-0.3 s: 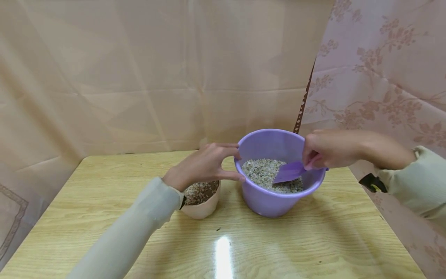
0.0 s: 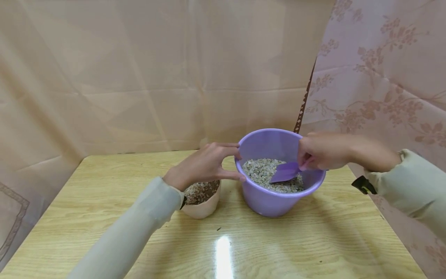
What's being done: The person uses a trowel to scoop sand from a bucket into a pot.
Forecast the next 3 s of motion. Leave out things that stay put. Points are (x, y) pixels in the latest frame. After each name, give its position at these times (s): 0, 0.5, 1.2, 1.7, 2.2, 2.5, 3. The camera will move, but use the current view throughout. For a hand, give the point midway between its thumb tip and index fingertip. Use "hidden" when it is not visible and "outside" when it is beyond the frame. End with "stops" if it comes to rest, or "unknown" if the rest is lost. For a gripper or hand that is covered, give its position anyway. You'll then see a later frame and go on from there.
purple trowel with pink handle: (292, 170) (288, 170) (285, 169) (283, 169) (283, 169) (283, 169) (278, 168)
right hand: (305, 171) (300, 172) (296, 173) (293, 173) (292, 172) (292, 172) (286, 172)

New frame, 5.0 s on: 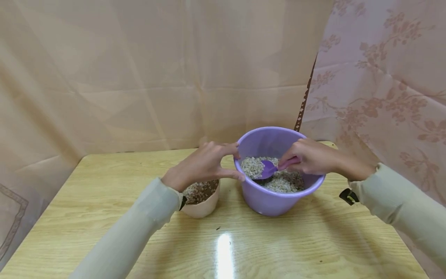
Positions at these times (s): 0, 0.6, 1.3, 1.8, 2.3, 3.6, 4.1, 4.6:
purple trowel with pink handle: (272, 168) (272, 167) (273, 167) (274, 164) (274, 162) (276, 156) (279, 154) (281, 147)
right hand: (282, 169) (283, 169) (285, 169) (287, 167) (289, 166) (294, 160) (298, 158) (300, 152)

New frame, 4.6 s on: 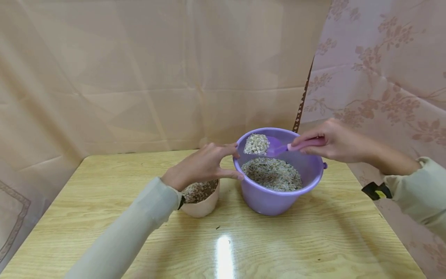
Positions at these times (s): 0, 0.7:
purple trowel with pink handle: (279, 147) (270, 141)
right hand: (297, 152) (288, 146)

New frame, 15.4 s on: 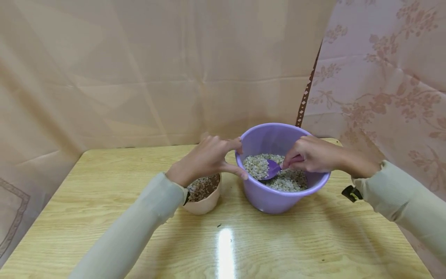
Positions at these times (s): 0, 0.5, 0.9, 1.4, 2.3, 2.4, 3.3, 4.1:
right hand: (285, 169) (285, 169) (285, 168) (287, 168) (291, 166) (292, 166) (294, 166) (295, 164)

